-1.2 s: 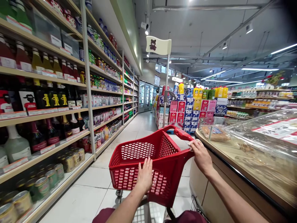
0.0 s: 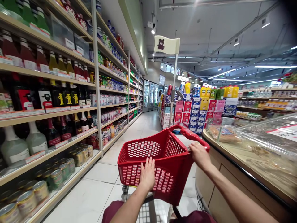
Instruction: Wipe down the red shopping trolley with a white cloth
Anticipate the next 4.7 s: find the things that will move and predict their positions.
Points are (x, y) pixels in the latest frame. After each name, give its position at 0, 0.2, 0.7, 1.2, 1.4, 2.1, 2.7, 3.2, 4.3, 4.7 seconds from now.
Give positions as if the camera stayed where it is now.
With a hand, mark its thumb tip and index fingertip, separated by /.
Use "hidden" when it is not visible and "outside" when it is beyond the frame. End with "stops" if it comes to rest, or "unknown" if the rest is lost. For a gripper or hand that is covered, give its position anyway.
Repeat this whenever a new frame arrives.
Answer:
white cloth: (191, 147) (180, 151) (189, 149) (169, 154) (180, 149) (179, 150) (167, 154) (172, 153) (198, 144) (182, 150)
left hand: (150, 177)/(153, 160) (150, 177)/(154, 160) (149, 178)/(152, 160) (148, 178)/(150, 161) (147, 178)/(150, 161) (146, 179)/(150, 161) (148, 178)/(151, 162) (140, 179)/(142, 161) (145, 173)/(145, 157) (148, 174)/(146, 158)
right hand: (190, 151)/(184, 148) (187, 156)/(180, 151) (188, 156)/(182, 150) (177, 160)/(169, 155) (180, 158)/(174, 151) (176, 158)/(171, 151) (170, 161)/(164, 155) (171, 161)/(166, 155) (194, 154)/(188, 147) (186, 157)/(179, 150)

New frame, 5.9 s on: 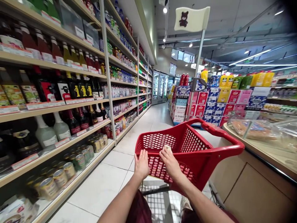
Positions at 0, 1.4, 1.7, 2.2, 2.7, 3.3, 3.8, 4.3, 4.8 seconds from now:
white cloth: (166, 150) (144, 150) (149, 163) (163, 159) (176, 165) (192, 164) (204, 159) (231, 143) (227, 140)
left hand: (147, 166)/(145, 151) (129, 171)/(130, 155) (137, 170)/(138, 156) (151, 169)/(154, 154) (164, 171)/(167, 156) (178, 171)/(183, 156) (186, 171)/(192, 156) (186, 167)/(192, 151) (180, 166)/(182, 151)
right hand: (169, 157)/(163, 151) (145, 167)/(140, 163) (152, 170)/(147, 165) (165, 170)/(159, 165) (177, 173)/(170, 167) (196, 173)/(189, 165) (210, 168)/(202, 159) (235, 160)/(228, 149) (230, 149)/(219, 140)

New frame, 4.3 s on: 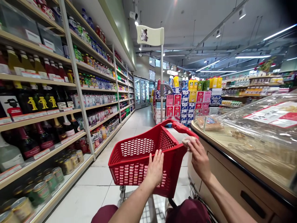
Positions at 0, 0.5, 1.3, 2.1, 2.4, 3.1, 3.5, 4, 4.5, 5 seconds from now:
red shopping trolley: (150, 159) (150, 160) (150, 161) (151, 160) (150, 160) (152, 161) (152, 160) (152, 161) (157, 159) (156, 160)
white cloth: (188, 142) (187, 139) (165, 149) (162, 149) (152, 155) (147, 157) (138, 160) (129, 165) (123, 165) (125, 165)
left hand: (157, 172)/(162, 155) (152, 173)/(154, 156) (148, 174)/(150, 159) (137, 177)/(140, 161) (133, 177)/(137, 161) (130, 179)/(133, 162) (125, 180)/(128, 164) (126, 177)/(126, 160) (125, 169)/(128, 159) (122, 170)/(125, 161)
right hand: (192, 156)/(186, 148) (189, 147)/(182, 141) (175, 154)/(167, 149) (168, 157)/(159, 150) (160, 160)/(152, 155) (152, 163)/(145, 157) (142, 166)/(136, 161) (135, 170)/(130, 157) (152, 160)/(150, 155) (152, 162)/(150, 158)

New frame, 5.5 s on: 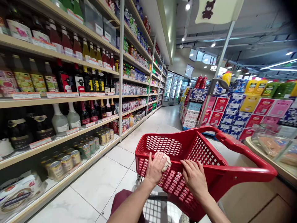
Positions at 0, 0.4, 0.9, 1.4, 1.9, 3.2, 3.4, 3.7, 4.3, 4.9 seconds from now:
red shopping trolley: (187, 165) (187, 166) (187, 165) (185, 163) (185, 162) (186, 164) (186, 164) (186, 164) (186, 164) (183, 156)
white cloth: (164, 160) (169, 163) (173, 161) (171, 160) (176, 159) (155, 155) (162, 157) (164, 159) (150, 154) (166, 167)
left hand: (156, 163)/(161, 156) (163, 164)/(167, 158) (165, 164)/(171, 158) (175, 165)/(179, 158) (179, 163)/(183, 157) (155, 160)/(159, 153) (157, 162)/(162, 154) (158, 161)/(162, 154) (149, 157)/(156, 152) (162, 169)/(167, 165)
right hand: (183, 168)/(181, 161) (185, 168)/(182, 160) (192, 168)/(190, 160) (213, 167)/(210, 159) (222, 171)/(218, 160) (180, 166)/(177, 159) (179, 167)/(176, 159) (178, 167)/(175, 159) (178, 170)/(175, 160) (180, 165)/(178, 157)

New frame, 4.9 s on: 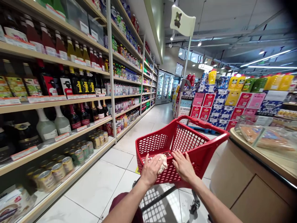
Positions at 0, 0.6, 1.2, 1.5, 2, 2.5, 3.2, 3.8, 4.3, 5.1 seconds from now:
red shopping trolley: (177, 151) (169, 149) (167, 147) (166, 148) (168, 149) stops
white cloth: (162, 163) (148, 159) (167, 163) (151, 158) (158, 164) (173, 171) (145, 173) (166, 169) (173, 195) (161, 169)
left hand: (158, 165)/(162, 160) (149, 163)/(155, 158) (164, 166)/(169, 161) (153, 165)/(157, 158) (155, 166)/(160, 160) (164, 172)/(170, 164) (137, 172)/(141, 162) (147, 182)/(152, 173) (154, 189)/(159, 175) (148, 190)/(153, 183)
right hand: (175, 159)/(173, 152) (174, 163)/(173, 159) (181, 166)/(179, 159) (182, 168)/(179, 160) (182, 171)/(180, 162) (181, 173)/(180, 162) (146, 179)/(144, 179) (166, 187)/(160, 180) (176, 195)/(166, 188) (164, 180)/(157, 171)

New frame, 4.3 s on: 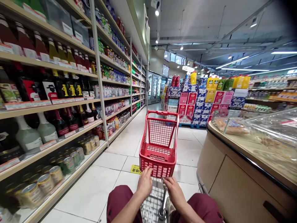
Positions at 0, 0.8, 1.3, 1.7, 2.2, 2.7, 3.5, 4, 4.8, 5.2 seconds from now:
white cloth: (165, 181) (154, 161) (148, 159) (144, 167) (160, 168) (168, 173) (151, 161) (147, 171) (163, 159) (167, 160)
left hand: (149, 180)/(153, 167) (144, 181)/(149, 175) (140, 178)/(145, 172) (136, 176)/(140, 170) (147, 174)/(151, 168) (151, 175)/(155, 167) (143, 175)/(147, 168) (133, 172)/(135, 160) (144, 170)/(148, 155) (147, 172)/(152, 157)
right hand: (168, 181)/(160, 176) (157, 170)/(151, 163) (148, 171)/(143, 167) (144, 173)/(140, 169) (163, 176)/(157, 171) (168, 175)/(161, 171) (155, 173)/(149, 169) (145, 170)/(141, 169) (164, 165)/(158, 156) (172, 166)/(166, 156)

